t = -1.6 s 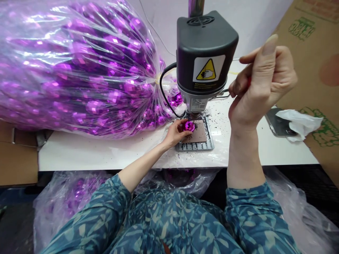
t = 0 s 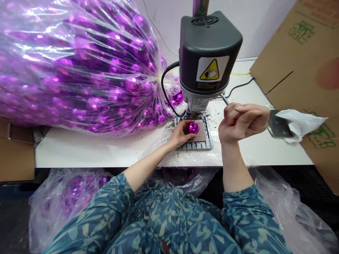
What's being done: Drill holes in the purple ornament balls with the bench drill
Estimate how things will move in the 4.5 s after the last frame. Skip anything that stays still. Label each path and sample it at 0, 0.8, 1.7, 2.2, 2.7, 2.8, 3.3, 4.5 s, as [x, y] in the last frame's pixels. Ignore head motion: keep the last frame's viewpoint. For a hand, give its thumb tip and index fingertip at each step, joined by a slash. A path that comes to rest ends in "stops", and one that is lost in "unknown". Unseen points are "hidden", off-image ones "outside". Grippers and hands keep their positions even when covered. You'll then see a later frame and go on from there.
drill press feed lever with red grip: [233, 113] [242, 80] [246, 78] [246, 79] [247, 79] [247, 78] [246, 80] [242, 99]
purple ornament ball: [194, 128] [179, 182] hidden hidden hidden hidden hidden hidden
purple ornament ball: hidden hidden hidden [171, 126] [187, 125] [187, 125] [186, 126] [193, 128]
left hand: [197, 135]/[193, 123] [179, 196]/[187, 189] unknown
right hand: [252, 113]/[233, 112] [282, 4]/[246, 54] [278, 22]/[244, 54] [283, 14]/[246, 55] [284, 21]/[245, 57] [285, 19]/[246, 58] [277, 19]/[245, 59] [277, 63]/[242, 84]

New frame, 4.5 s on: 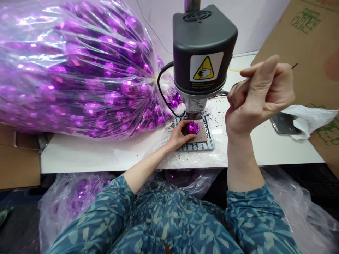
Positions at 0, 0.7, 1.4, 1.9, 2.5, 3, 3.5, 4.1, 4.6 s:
drill press feed lever with red grip: [241, 97] [231, 112] [244, 66] [243, 67] [244, 66] [245, 66] [244, 67] [245, 68] [241, 87]
purple ornament ball: [193, 128] [194, 128] [189, 159] hidden hidden hidden hidden hidden hidden
purple ornament ball: hidden hidden hidden [178, 98] [175, 100] [172, 128] [186, 126] [192, 128] [194, 128]
left hand: [197, 136]/[192, 122] [197, 135]/[192, 122] [190, 171]/[193, 159] [170, 115]/[177, 109] [178, 107]/[178, 102] [166, 122]/[173, 120] [189, 128]/[184, 121] [196, 134]/[192, 122] [197, 135]/[191, 123]
right hand: [279, 55]/[240, 81] [254, 113]/[233, 111] outside/[244, 39] outside/[243, 39] outside/[243, 40] outside/[243, 41] outside/[243, 43] outside/[244, 44] [278, 30]/[242, 64]

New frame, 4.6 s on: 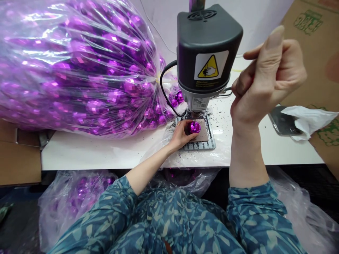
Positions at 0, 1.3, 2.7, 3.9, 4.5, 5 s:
drill press feed lever with red grip: [245, 86] [244, 103] [249, 79] [249, 80] [249, 82] [248, 86]
purple ornament ball: hidden hidden [176, 101] [185, 125] [194, 126] [195, 128]
left hand: [198, 135]/[192, 122] [198, 134]/[192, 122] [180, 108]/[180, 103] [185, 124]/[181, 119] [197, 132]/[190, 120] [199, 135]/[193, 122]
right hand: [284, 30]/[246, 63] [280, 78]/[244, 87] [283, 17]/[244, 58] [297, 19]/[248, 58] [288, 25]/[249, 59] [285, 37]/[248, 66]

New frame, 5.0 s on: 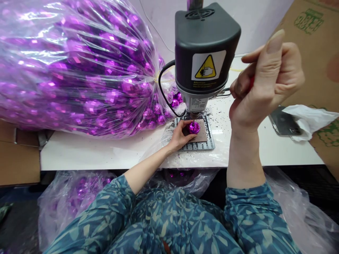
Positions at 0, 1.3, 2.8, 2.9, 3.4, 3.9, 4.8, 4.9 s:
drill press feed lever with red grip: [246, 86] [233, 113] [248, 76] [248, 76] [248, 78] [249, 80] stops
purple ornament ball: hidden hidden hidden [171, 104] [167, 121] [174, 127] [183, 126] [184, 126]
right hand: [284, 36]/[246, 66] [254, 117]/[232, 115] [291, 14]/[245, 56] [292, 15]/[244, 56] [285, 18]/[243, 56] [288, 24]/[245, 59] [290, 26]/[244, 61] [292, 24]/[243, 61]

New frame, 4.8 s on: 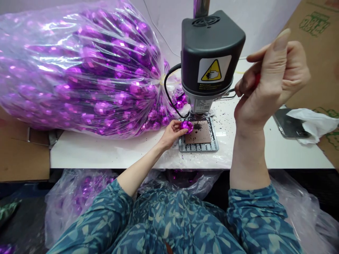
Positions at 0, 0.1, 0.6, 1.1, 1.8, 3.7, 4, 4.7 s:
drill press feed lever with red grip: [252, 84] [252, 84] [252, 85] [252, 85] [242, 110] [251, 82] stops
purple ornament ball: [187, 128] [188, 127] [193, 126] [198, 129] [198, 130] hidden hidden hidden
left hand: [189, 130]/[182, 124] [189, 128]/[183, 124] [196, 131]/[192, 121] [201, 136]/[197, 124] [201, 137]/[196, 124] unknown
right hand: [292, 34]/[249, 65] [294, 33]/[248, 65] [294, 31]/[251, 65] [293, 31]/[250, 66] [269, 98]/[243, 103] [289, 28]/[246, 61] [290, 30]/[245, 62] [290, 28]/[248, 63]

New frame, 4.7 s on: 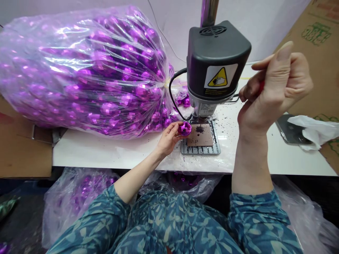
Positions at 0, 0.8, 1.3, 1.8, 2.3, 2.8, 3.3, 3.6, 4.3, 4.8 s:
drill press feed lever with red grip: [256, 90] [242, 88] [269, 91] [266, 88] [257, 91] [256, 89] [256, 89] [256, 89] [256, 92] [255, 92]
purple ornament ball: [185, 129] [242, 218] [313, 225] outside hidden hidden hidden hidden hidden hidden
purple ornament ball: hidden hidden hidden hidden hidden hidden [182, 106] [171, 120] [193, 128] [200, 132]
left hand: [180, 125]/[182, 123] [224, 213]/[227, 205] unknown
right hand: [294, 41]/[253, 71] [287, 60]/[238, 59] [274, 115]/[221, 104] [301, 47]/[246, 70] [299, 43]/[253, 74] [292, 43]/[254, 74] [296, 43]/[254, 72] [293, 44]/[253, 74] [296, 50]/[251, 76] [306, 52]/[252, 78]

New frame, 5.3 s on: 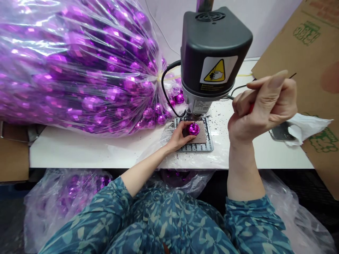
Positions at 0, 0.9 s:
drill press feed lever with red grip: [247, 106] [235, 117]
right hand: [287, 72]/[247, 91] [256, 121]/[236, 117]

